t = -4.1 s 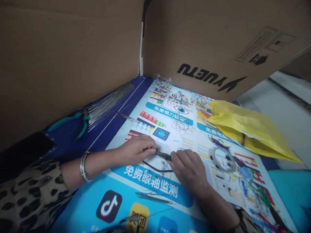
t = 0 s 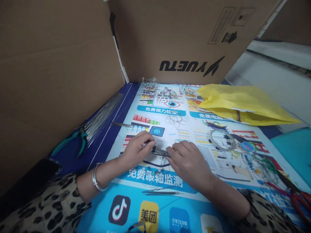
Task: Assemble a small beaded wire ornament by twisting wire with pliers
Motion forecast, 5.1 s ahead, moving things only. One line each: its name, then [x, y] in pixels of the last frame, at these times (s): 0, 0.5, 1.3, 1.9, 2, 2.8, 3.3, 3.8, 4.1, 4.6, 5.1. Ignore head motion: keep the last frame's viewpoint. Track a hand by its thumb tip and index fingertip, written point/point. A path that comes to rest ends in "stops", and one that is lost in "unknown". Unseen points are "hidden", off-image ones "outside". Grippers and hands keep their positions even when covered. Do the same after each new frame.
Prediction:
yellow-handled needle-nose pliers: [165, 153] [164, 152] [165, 152] [165, 152] [166, 152] [166, 151] [166, 152] [167, 152] [168, 152] [169, 149] [164, 146]
left hand: [154, 142]/[154, 145] [154, 142]/[154, 145] [154, 143]/[152, 147] [156, 147]/[155, 152] [157, 148]/[157, 152] [153, 151]/[158, 153] [153, 152]/[157, 155] [153, 150]/[157, 152] [149, 152]/[154, 153] stops
right hand: [167, 156]/[168, 152] [166, 156]/[167, 152] [166, 156]/[168, 153] [171, 154]/[170, 152] [172, 153]/[171, 151] [173, 151]/[172, 151] [174, 152]/[172, 152] [174, 153]/[172, 151] [176, 152]/[173, 151] [176, 146]/[176, 147] [171, 145]/[172, 148]

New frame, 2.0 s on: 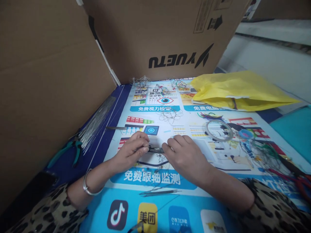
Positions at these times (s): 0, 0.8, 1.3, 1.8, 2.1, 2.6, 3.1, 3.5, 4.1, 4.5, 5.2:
yellow-handled needle-nose pliers: [160, 151] [160, 149] [160, 150] [161, 150] [162, 151] [162, 147] [158, 145] [159, 145] [159, 144] [160, 143] [157, 147]
left hand: [149, 148]/[150, 152] [146, 151]/[151, 153] [147, 152]/[151, 155] [146, 150]/[151, 152] [142, 152]/[147, 154] [144, 154]/[149, 155] [143, 154]/[148, 155] [142, 155]/[149, 156] [143, 157]/[148, 157] stops
right hand: [167, 151]/[165, 149] [167, 148]/[166, 149] [167, 149]/[166, 150] [168, 150]/[167, 149] [169, 150]/[168, 149] [169, 143]/[169, 145] [165, 143]/[165, 146] [165, 143]/[166, 145] [165, 144]/[167, 146] [167, 141]/[167, 143] [165, 147]/[164, 147]

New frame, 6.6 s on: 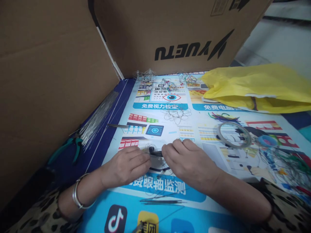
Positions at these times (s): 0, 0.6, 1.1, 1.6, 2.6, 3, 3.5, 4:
left hand: [148, 165]/[151, 165] [145, 156]/[148, 154] [145, 154]/[146, 155] [146, 156]/[148, 156] [146, 156]/[149, 157] [146, 157]/[148, 157] [145, 157]/[148, 156] [144, 153]/[146, 152]

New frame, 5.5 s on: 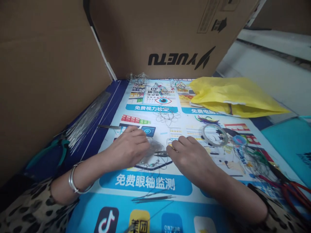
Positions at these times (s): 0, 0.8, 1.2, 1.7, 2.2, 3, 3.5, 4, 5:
left hand: [148, 148]/[146, 151] [148, 152]/[147, 154] [149, 153]/[147, 157] [147, 156]/[149, 158] [145, 155]/[150, 156] [144, 154]/[145, 155] [146, 155]/[146, 155] [145, 155]/[146, 155] [145, 149]/[144, 152]
right hand: [173, 153]/[172, 154] [174, 151]/[174, 154] [171, 151]/[172, 154] [172, 154]/[172, 154] [173, 153]/[174, 154] [178, 153]/[176, 157] [179, 154]/[177, 158] [180, 153]/[176, 158] [170, 153]/[171, 153]

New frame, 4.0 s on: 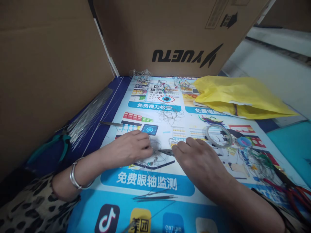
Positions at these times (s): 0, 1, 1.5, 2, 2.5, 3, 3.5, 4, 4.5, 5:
yellow-handled needle-nose pliers: [170, 152] [167, 151] [163, 152] stops
left hand: [148, 154]/[148, 154] [148, 148]/[146, 150] [147, 147]/[146, 150] [148, 146]/[146, 150] [145, 147]/[144, 152] [146, 148]/[142, 153] [144, 147]/[143, 151] [146, 148]/[145, 153] stops
right hand: [183, 154]/[179, 158] [173, 152]/[173, 153] [169, 153]/[169, 153] [169, 154]/[167, 151] [168, 154]/[166, 151] [169, 154]/[165, 150] [170, 155]/[167, 151] [171, 155]/[166, 149] [171, 155]/[167, 150] [171, 155]/[167, 153]

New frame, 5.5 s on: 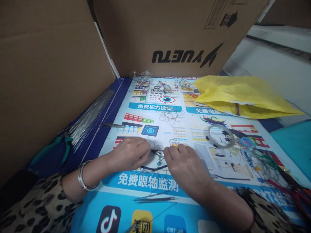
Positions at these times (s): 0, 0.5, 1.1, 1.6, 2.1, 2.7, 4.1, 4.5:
yellow-handled needle-nose pliers: [162, 153] [168, 150] [187, 142] [190, 146] [188, 145] [179, 142] [166, 142] [166, 139]
left hand: [147, 150]/[145, 155] [144, 147]/[145, 151] [143, 143]/[142, 147] [143, 141]/[142, 144] [145, 141]/[146, 142] [147, 139]/[154, 139] [148, 140]/[151, 141] [144, 138]/[149, 138]
right hand: [171, 155]/[168, 154] [174, 152]/[173, 150] [190, 144]/[192, 145] [195, 146]/[196, 149] [197, 147]/[197, 152] [182, 144]/[184, 146] [167, 144]/[170, 143] [167, 141]/[168, 139]

